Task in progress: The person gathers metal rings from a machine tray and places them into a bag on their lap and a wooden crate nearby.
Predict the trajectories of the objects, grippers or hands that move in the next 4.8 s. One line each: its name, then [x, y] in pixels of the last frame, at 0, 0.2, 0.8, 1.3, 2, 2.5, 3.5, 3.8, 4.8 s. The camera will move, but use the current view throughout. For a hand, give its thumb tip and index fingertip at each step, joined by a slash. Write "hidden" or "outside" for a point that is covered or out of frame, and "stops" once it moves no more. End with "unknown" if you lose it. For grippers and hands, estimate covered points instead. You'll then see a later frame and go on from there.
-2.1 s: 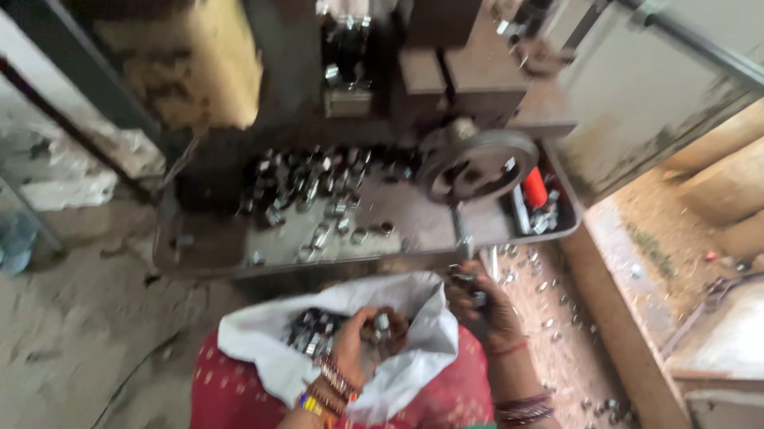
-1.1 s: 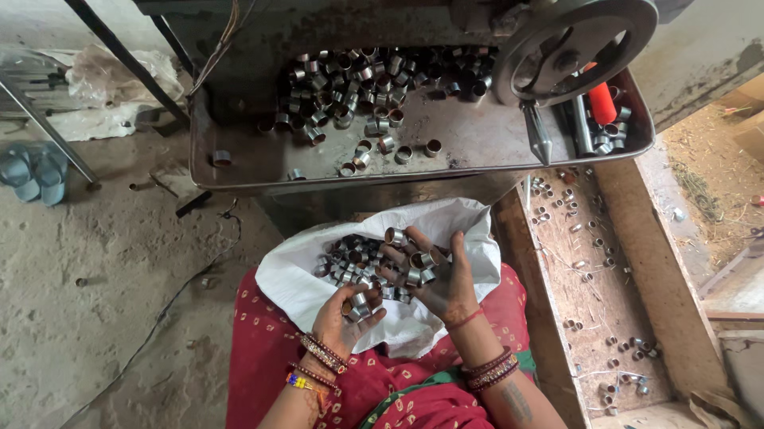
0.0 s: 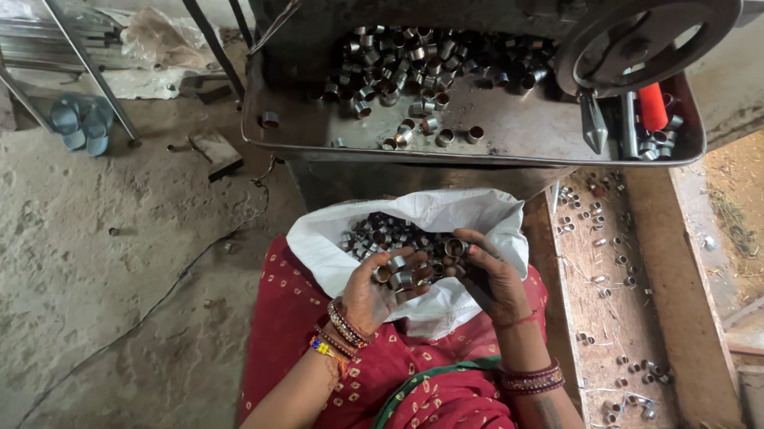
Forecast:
handful of metal rings: hidden hidden hidden hidden [410, 114] [415, 122] [393, 236] [401, 249] [467, 248]
left hand: [383, 253]/[410, 251] [387, 253]/[413, 248] [410, 258]/[400, 242] [397, 228]/[385, 213] [342, 110]/[321, 105] [343, 104]/[324, 101] [372, 203]/[393, 207] [384, 221]/[402, 229] [384, 246]/[373, 239]
right hand: [473, 249]/[460, 236] [476, 253]/[464, 241] [437, 267]/[433, 251] [446, 214]/[453, 183] [391, 114]/[425, 50] [412, 128]/[427, 89] [398, 265]/[400, 230] [415, 276]/[413, 247] [488, 228]/[450, 219]

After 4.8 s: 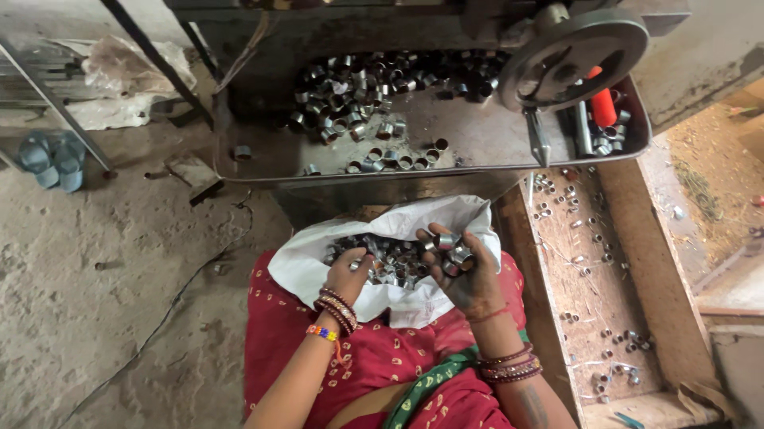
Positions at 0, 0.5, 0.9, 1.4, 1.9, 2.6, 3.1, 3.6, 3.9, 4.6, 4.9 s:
handful of metal rings: [450, 253] [404, 277] [392, 273] hidden hidden hidden hidden hidden hidden hidden hidden
handful of metal rings: [400, 160] [400, 160] [400, 160] [400, 160] [384, 150] [432, 168] [397, 283] [376, 259] hidden hidden hidden
handful of metal rings: hidden hidden hidden hidden hidden hidden hidden [476, 277] [403, 287] [387, 299] [385, 302]
left hand: [374, 256]/[363, 250] [387, 248]/[408, 253] [381, 243]/[392, 246] [379, 261]/[385, 280] [378, 280]/[385, 293] [361, 261]/[382, 264] [386, 258]/[405, 263] [387, 258]/[389, 251] [388, 268]/[405, 269] [383, 274]/[395, 283] [382, 280]/[392, 287]
right hand: [467, 232]/[432, 227] [426, 248]/[404, 247] [450, 238]/[438, 226] [445, 172]/[456, 153] [360, 164]/[384, 138] [429, 163]/[427, 161] [412, 261]/[408, 251] [477, 251]/[459, 260] [418, 260]/[415, 250] [407, 128]/[435, 100] [367, 148]/[370, 103]

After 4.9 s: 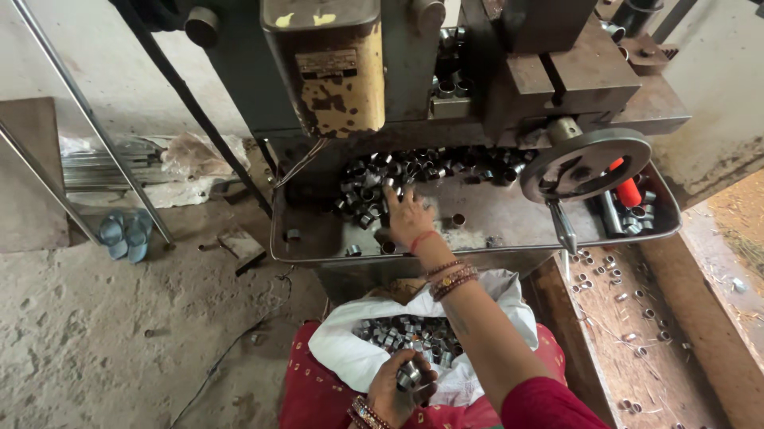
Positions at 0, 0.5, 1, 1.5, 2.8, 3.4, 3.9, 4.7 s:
handful of metal rings: [412, 375] [406, 360] [409, 346] [410, 352] [410, 369] [408, 361] [416, 350] [406, 368]
handful of metal rings: [396, 200] [429, 221] [430, 323] [428, 323] hidden hidden hidden hidden
left hand: [407, 353]/[418, 360] [396, 338]/[410, 343] [399, 324]/[413, 327] [402, 325]/[416, 325] [407, 344]/[422, 347] [397, 334]/[419, 337] [409, 330]/[423, 331] [399, 348]/[411, 344]
right hand: [388, 224]/[390, 184] [432, 214]/[434, 202] [428, 325]/[424, 320] [433, 323]/[421, 317] [390, 225]/[401, 213] [408, 232]/[413, 234] [438, 287]/[434, 289] [286, 258]/[284, 236]

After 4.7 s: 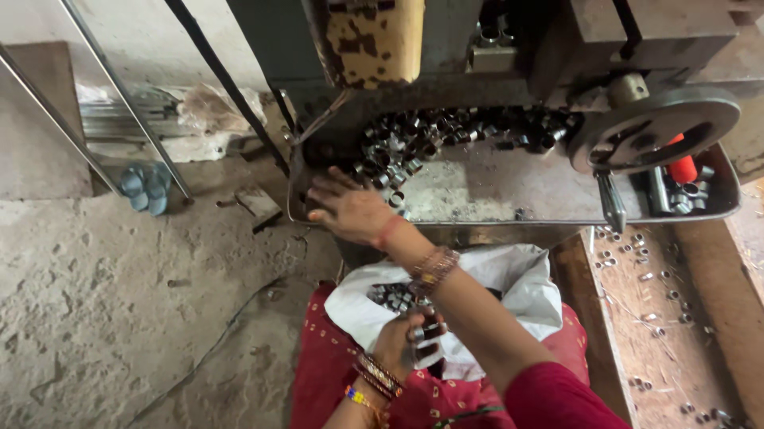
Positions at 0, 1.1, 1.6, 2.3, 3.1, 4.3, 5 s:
handful of metal rings: [423, 338] [431, 315] [442, 325] [443, 312] [419, 343] [467, 311] hidden
handful of metal rings: hidden [384, 209] [384, 209] [384, 209] [384, 209] [384, 209] [368, 206]
left hand: [418, 317]/[430, 316] [411, 288]/[435, 294] [440, 302]/[460, 306] [426, 277]/[452, 292] [423, 320]/[434, 325] [448, 308]/[456, 285] [370, 313]/[376, 303]
right hand: [311, 216]/[310, 193] [424, 277]/[428, 270] [519, 261]/[493, 268] [466, 260]/[466, 246] [490, 188]/[494, 177] [493, 285]/[457, 284] [346, 221]/[353, 215]

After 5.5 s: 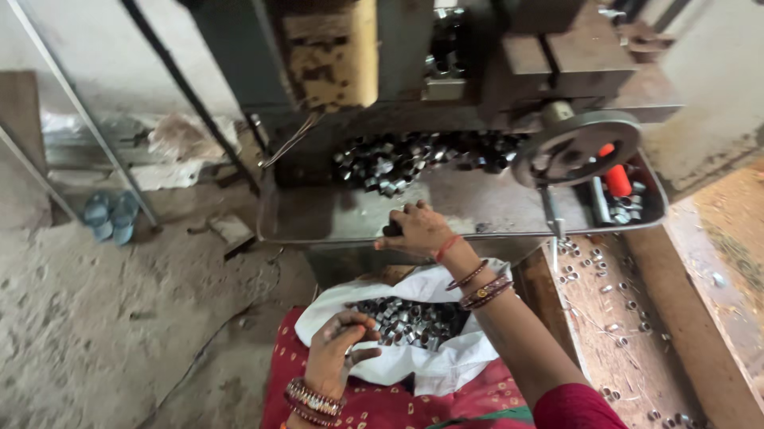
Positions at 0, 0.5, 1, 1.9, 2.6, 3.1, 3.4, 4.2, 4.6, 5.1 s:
handful of metal rings: [394, 228] [434, 201] [428, 282] [435, 318] [389, 340] [380, 352] [383, 352] [385, 344] [380, 347] [405, 348]
handful of metal rings: hidden hidden hidden hidden hidden [400, 179] [395, 195] [461, 246] [476, 314] [461, 331]
left hand: [358, 328]/[363, 321] [363, 325]/[366, 317] [435, 329]/[418, 303] [384, 328]/[386, 318] [376, 321]/[394, 320] [371, 329]/[386, 333] [377, 327]/[392, 332] [380, 319]/[399, 319] [376, 322]/[395, 323] [409, 330]/[420, 332]
right hand: [375, 247]/[393, 219] [420, 205]/[432, 197] [428, 258]/[426, 262] [456, 293]/[428, 292] [402, 315]/[390, 294] [381, 204]/[397, 172] [401, 206]/[397, 183] [477, 265]/[466, 236] [496, 336]/[475, 296] [484, 346]/[461, 318]

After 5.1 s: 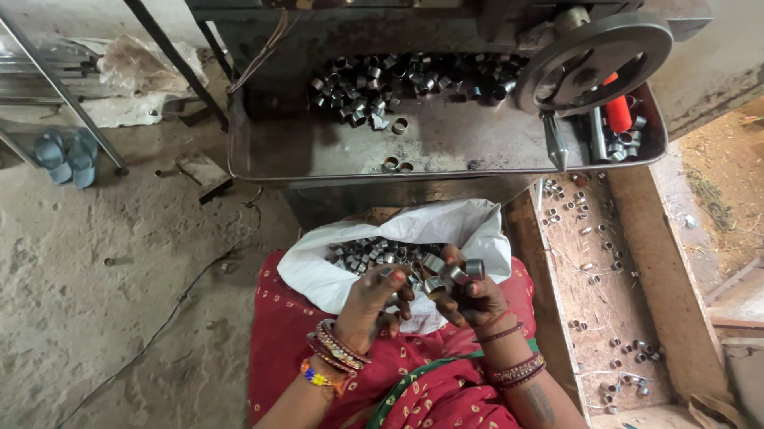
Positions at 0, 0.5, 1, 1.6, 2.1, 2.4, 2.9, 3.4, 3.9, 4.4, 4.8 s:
handful of metal rings: [392, 290] [379, 271] [382, 274] [384, 274] [394, 269] hidden hidden hidden hidden hidden hidden
handful of metal rings: [450, 274] [433, 267] hidden hidden hidden hidden hidden hidden hidden hidden hidden
handful of metal rings: hidden hidden hidden hidden hidden hidden [395, 134] [395, 159] [410, 260] [415, 275] [431, 274]
left hand: [397, 272]/[407, 274] [399, 271]/[388, 262] [398, 276]/[392, 266] [400, 279]/[397, 269] [391, 291]/[404, 259] [386, 290]/[392, 253] [371, 288]/[377, 270] [356, 279]/[366, 268] [384, 261]/[385, 243] [388, 193]/[383, 177] [410, 137]/[403, 123]
right hand: [474, 289]/[451, 260] [437, 279]/[427, 262] [416, 298]/[414, 256] [490, 282]/[483, 267] [535, 254]/[517, 249] [483, 253]/[470, 245] [378, 147]/[393, 121] [389, 153]/[393, 159] [429, 228]/[399, 241] [440, 239]/[401, 253] [460, 244]/[416, 249]

